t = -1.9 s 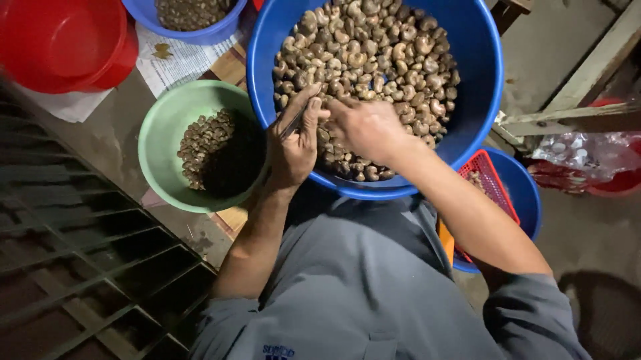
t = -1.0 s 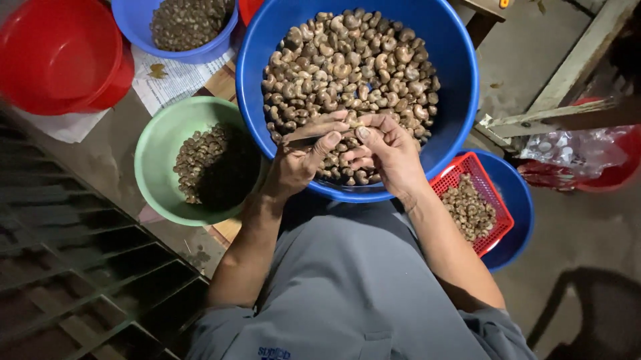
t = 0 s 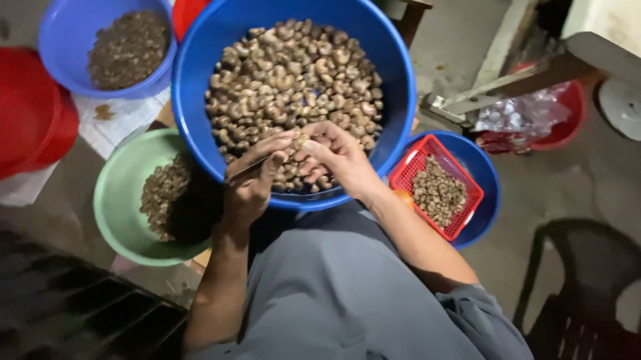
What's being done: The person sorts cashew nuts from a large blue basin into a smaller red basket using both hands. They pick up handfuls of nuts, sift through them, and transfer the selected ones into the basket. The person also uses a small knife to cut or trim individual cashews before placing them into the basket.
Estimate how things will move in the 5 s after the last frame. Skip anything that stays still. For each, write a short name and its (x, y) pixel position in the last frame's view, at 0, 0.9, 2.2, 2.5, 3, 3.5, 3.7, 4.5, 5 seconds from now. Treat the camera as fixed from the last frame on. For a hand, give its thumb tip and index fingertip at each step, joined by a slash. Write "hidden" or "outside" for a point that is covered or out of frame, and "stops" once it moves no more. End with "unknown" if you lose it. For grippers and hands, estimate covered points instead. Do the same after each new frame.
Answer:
small knife: (248, 168) (265, 172) (215, 164) (212, 164) (261, 168) (259, 174) (256, 175) (256, 172) (251, 172)
cashew nut: hidden hidden hidden hidden (297, 137) (299, 144) (301, 142) (301, 147) (360, 127)
left hand: (284, 152)/(292, 142) (295, 158)/(300, 147) (232, 139)/(236, 122) (231, 141)/(236, 125) (290, 149)/(293, 135) (286, 153)/(293, 140) (284, 154)/(291, 141) (285, 155)/(291, 145) (278, 150)/(286, 142)
right hand: (310, 144)/(305, 131) (312, 150)/(301, 128) (300, 136)/(290, 121) (279, 147)/(273, 137) (302, 142)/(296, 128) (308, 146)/(305, 135) (307, 150)/(305, 138) (308, 156)/(299, 128) (360, 135)/(359, 114)

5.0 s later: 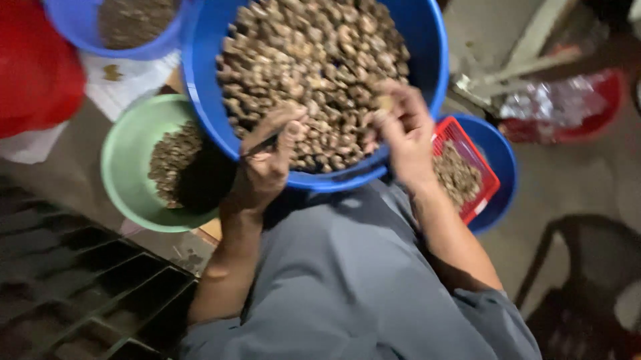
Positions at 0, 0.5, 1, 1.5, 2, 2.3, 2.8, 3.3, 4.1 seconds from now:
small knife: (264, 144) (262, 133) (248, 141) (245, 144) (267, 150) (280, 147) (272, 148) (259, 142) (271, 145)
left hand: (295, 122)/(304, 114) (290, 114)/(299, 103) (272, 116)/(280, 99) (269, 120)/(279, 104) (297, 128)/(306, 114) (306, 132)/(312, 118) (305, 133)/(311, 120) (292, 124)/(300, 111) (310, 130)/(318, 119)
right hand: (383, 112)/(384, 88) (481, 129)/(484, 121) (323, 129)/(317, 114) (317, 121)/(314, 111) (325, 123)/(323, 114) (318, 126)/(322, 108) (314, 132)/(315, 108) (319, 126)/(317, 105) (319, 132)/(311, 104)

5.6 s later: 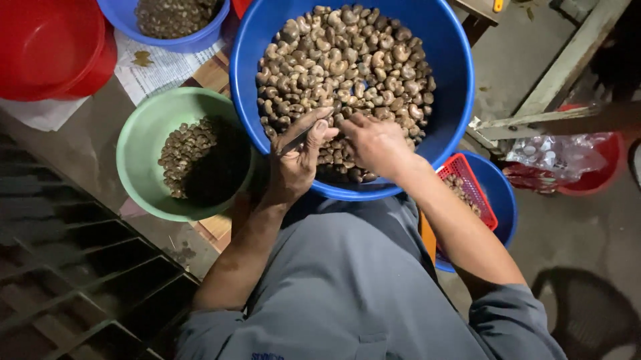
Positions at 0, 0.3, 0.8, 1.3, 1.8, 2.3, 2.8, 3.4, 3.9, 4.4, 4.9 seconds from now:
small knife: (301, 137) (295, 136) (307, 144) (308, 142) (307, 144) (305, 140) (304, 134) (304, 119) (298, 122) (310, 135) (313, 139)
cashew nut: hidden hidden (354, 127) (350, 130) (355, 130) (351, 135) (489, 132) hidden hidden hidden hidden
left hand: (321, 122)/(332, 109) (319, 122)/(326, 109) (341, 133)/(349, 126) (341, 133)/(350, 126) (341, 133)/(349, 126) (339, 132)/(348, 129) (337, 121)/(346, 117) (329, 114)/(334, 100) (325, 111)/(329, 104) (344, 125)/(350, 118) (347, 130)/(355, 123)
right hand: (356, 143)/(346, 129) (345, 149)/(348, 134) (365, 127)/(361, 117) (356, 136)/(352, 120) (360, 135)/(353, 120) (355, 141)/(356, 121) (483, 138)/(489, 135) (493, 134)/(498, 124) (353, 133)/(345, 114) (365, 125)/(360, 113) (359, 133)/(352, 113)

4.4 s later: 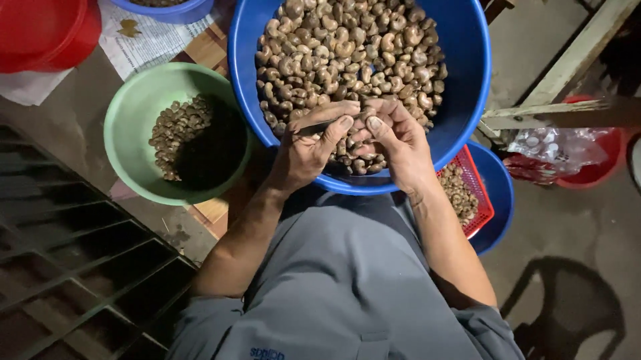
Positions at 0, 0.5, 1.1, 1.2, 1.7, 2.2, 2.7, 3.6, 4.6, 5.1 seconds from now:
cashew nut: (366, 114) (366, 119) (370, 120) (370, 119) (371, 120) (436, 111) hidden hidden hidden hidden
cashew nut: hidden hidden hidden hidden hidden hidden hidden (367, 101) (360, 120) (363, 119)
left hand: (353, 117)/(359, 110) (356, 123)/(365, 116) (363, 126)/(369, 120) (364, 125)/(369, 118) (358, 123)/(365, 118) (358, 121)/(367, 114) (354, 117)/(359, 111) (335, 113)/(343, 100) (347, 126)/(357, 116) (353, 129)/(358, 121)
right hand: (373, 118)/(368, 104) (367, 126)/(360, 104) (373, 128)/(360, 109) (373, 126)/(360, 107) (381, 121)/(367, 107) (440, 122)/(445, 102) (486, 164)/(494, 156) (364, 109)/(369, 100) (363, 127)/(364, 118) (364, 128)/(368, 108)

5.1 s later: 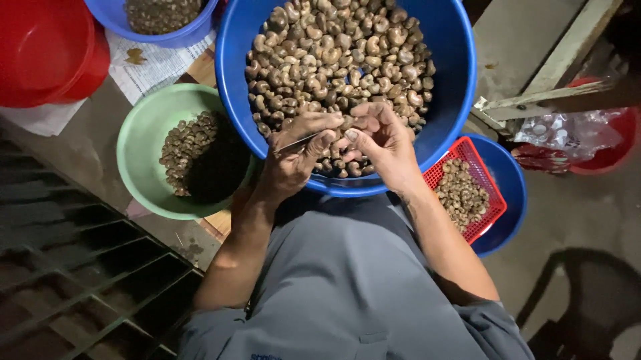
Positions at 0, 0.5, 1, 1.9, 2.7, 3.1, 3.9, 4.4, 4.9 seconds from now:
small knife: (298, 143) (304, 145) (296, 134) (293, 128) (299, 141) (298, 134) (287, 135) (283, 134) (277, 130)
cashew nut: (347, 122) (352, 128) (490, 127) hidden hidden hidden hidden hidden hidden
cashew nut: hidden hidden hidden hidden (354, 116) (352, 124) (448, 111) hidden hidden
left hand: (335, 132)/(340, 124) (345, 136)/(349, 128) (333, 122)/(340, 111) (317, 117)/(326, 102) (335, 133)/(343, 124) (329, 127)/(340, 118) (319, 114)/(329, 100) (316, 118)/(324, 109) (304, 120)/(311, 101)
right hand: (351, 131)/(354, 111) (347, 138)/(346, 112) (482, 135)/(495, 130) (364, 109)/(361, 92) (365, 124)/(362, 115) (360, 132)/(358, 120) (451, 122)/(452, 114) (447, 172)/(445, 177) (426, 71)/(430, 47)

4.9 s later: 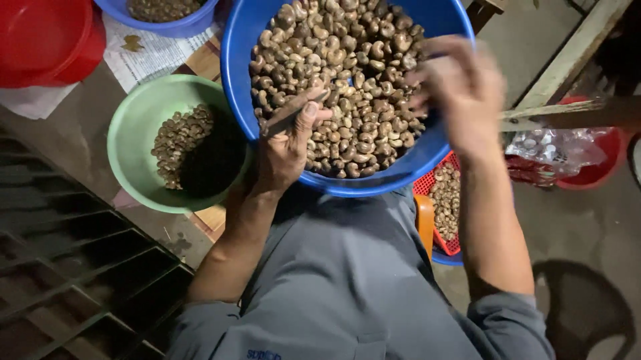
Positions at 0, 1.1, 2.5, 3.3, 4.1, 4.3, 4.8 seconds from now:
small knife: (285, 121) (300, 131) (305, 129) (281, 127) (281, 107) (278, 111) (291, 123)
left hand: (313, 113)/(321, 94) (331, 118)/(342, 106) (328, 122)/(341, 114) (317, 116)/(323, 109) (307, 95)/(315, 86) (306, 98)/(313, 84) (324, 112)/(336, 101)
right hand: (436, 69)/(441, 46) (345, 119)/(350, 105) (341, 134)/(345, 116) (456, 148)/(455, 155) (351, 120)/(360, 113) (345, 120)/(345, 108) (354, 116)/(349, 108)

